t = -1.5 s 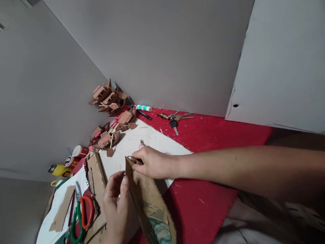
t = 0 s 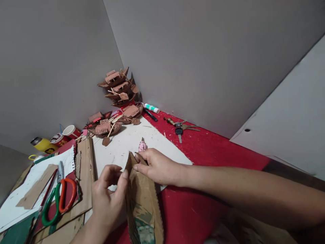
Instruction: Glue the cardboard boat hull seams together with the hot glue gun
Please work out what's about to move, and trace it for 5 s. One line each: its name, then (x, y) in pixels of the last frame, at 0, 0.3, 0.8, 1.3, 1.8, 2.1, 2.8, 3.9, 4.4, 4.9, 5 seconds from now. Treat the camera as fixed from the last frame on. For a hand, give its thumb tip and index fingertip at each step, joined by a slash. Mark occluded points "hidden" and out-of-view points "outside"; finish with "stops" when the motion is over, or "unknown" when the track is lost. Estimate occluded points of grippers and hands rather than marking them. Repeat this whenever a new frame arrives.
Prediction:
cardboard boat hull: (143, 205) (145, 201) (146, 206) (148, 212) (150, 214) (143, 207) (121, 206) (127, 218) stops
pink hot glue gun: (143, 146) (143, 146) (143, 146) (143, 146) (143, 146) (143, 146) (144, 160) (145, 138) (148, 139) (147, 145) (146, 147)
left hand: (126, 172)/(124, 174) (127, 172)/(128, 164) (125, 169)/(130, 161) (122, 167)/(125, 157) (131, 167)/(130, 163) (117, 160)/(115, 159) (113, 161)/(114, 159) (84, 153)/(92, 146) (67, 149)/(62, 144) outside outside
right hand: (135, 168)/(137, 171) (137, 169)/(138, 171) (136, 173)/(139, 175) (136, 174)/(141, 177) (137, 176)/(141, 179) (133, 164)/(131, 160) (153, 162)/(154, 160) (135, 145)/(140, 150) (136, 147)/(132, 144) (135, 155)/(131, 151) (134, 156)/(130, 151)

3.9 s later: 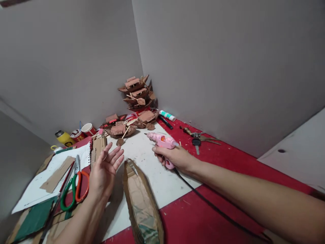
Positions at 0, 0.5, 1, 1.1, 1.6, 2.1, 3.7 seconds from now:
cardboard boat hull: (142, 205) (142, 205) (142, 205) (142, 205) (142, 205) (140, 225) (120, 204)
pink hot glue gun: (165, 143) (169, 144) (168, 150) (167, 152) (166, 155) (167, 156) (175, 169)
left hand: (104, 148)/(110, 143) (92, 143)/(87, 138) (38, 143)/(38, 156) (17, 140)/(18, 140) (1, 178)/outside (107, 192)/(102, 184) (126, 170)/(129, 165)
right hand: (152, 149)/(156, 154) (153, 151)/(149, 147) (152, 158)/(147, 153) (152, 159)/(146, 153) (150, 161)/(144, 151) (151, 163)/(147, 160) (166, 187)/(149, 176)

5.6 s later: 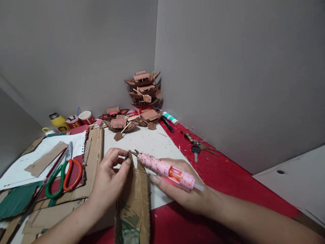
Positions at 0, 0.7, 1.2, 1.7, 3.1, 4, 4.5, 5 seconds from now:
cardboard boat hull: (133, 205) (133, 203) (132, 200) (132, 200) (127, 198) (144, 210) (149, 210) (149, 212)
pink hot glue gun: (167, 171) (165, 173) (163, 175) (161, 177) (162, 155) stops
left hand: (129, 159)/(130, 159) (128, 158)/(129, 158) (126, 157)/(128, 157) (126, 157)/(127, 156) (122, 151)/(120, 151) (140, 166)/(138, 160) (144, 174)/(146, 168) (144, 177)/(147, 170)
right hand: (152, 180)/(154, 182) (152, 180)/(164, 186) (152, 183)/(167, 188) (152, 185)/(164, 190) (157, 161)/(165, 167) (148, 171)/(156, 179) (150, 171)/(154, 179) (148, 174)/(154, 181)

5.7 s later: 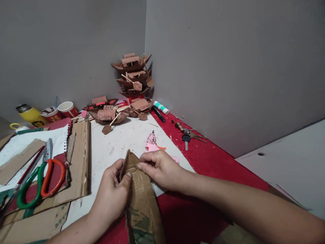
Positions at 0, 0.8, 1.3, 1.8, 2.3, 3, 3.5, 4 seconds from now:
cardboard boat hull: (142, 207) (146, 200) (147, 204) (150, 206) (148, 207) (149, 209) (146, 208) (146, 209)
left hand: (136, 171)/(137, 162) (133, 164)/(134, 156) (133, 163)/(133, 155) (135, 164)/(140, 157) (137, 164)/(137, 166) (134, 162)/(136, 159) (133, 166)/(131, 155) (135, 170)/(135, 180)
right hand: (138, 167)/(146, 174) (138, 163)/(152, 172) (139, 165)/(149, 174) (139, 166)/(144, 175) (138, 167)/(141, 174) (138, 169)/(140, 173) (139, 169)/(143, 175) (142, 172)/(149, 179)

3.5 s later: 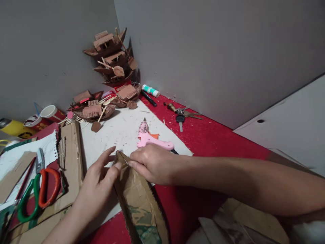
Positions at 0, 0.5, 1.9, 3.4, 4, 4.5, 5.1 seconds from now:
left hand: (122, 163)/(121, 151) (125, 167)/(129, 175) (125, 163)/(121, 176) (94, 176)/(90, 171) (96, 175)/(86, 166) (87, 177)/(84, 173) (99, 171)/(94, 165)
right hand: (130, 164)/(137, 168) (134, 166)/(143, 171) (134, 165)/(143, 170) (128, 146)/(124, 139) (127, 150)/(122, 143) (127, 151)/(124, 148) (128, 152)/(126, 151)

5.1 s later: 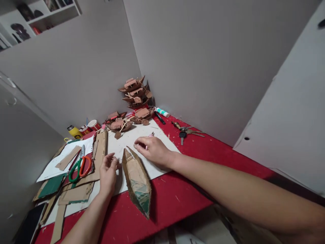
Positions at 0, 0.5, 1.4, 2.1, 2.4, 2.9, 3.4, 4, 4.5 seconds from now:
cardboard boat hull: (137, 181) (136, 185) (135, 201) (134, 200) (135, 198) (139, 199) (142, 198) (145, 198) (145, 200)
left hand: (117, 157)/(115, 155) (128, 159)/(126, 159) (130, 164)/(128, 164) (132, 163)/(130, 164) (132, 163)/(130, 164) (133, 163)/(135, 160) (134, 161)/(134, 160) (129, 159)/(130, 158) (130, 157)/(132, 158)
right hand: (135, 147)/(134, 148) (135, 160)/(136, 158) (137, 166)/(136, 168) (134, 162)/(132, 163) (134, 161)/(133, 164) (135, 162)/(133, 164) (136, 161)/(134, 163) (134, 160)/(141, 166) (134, 160)/(138, 166)

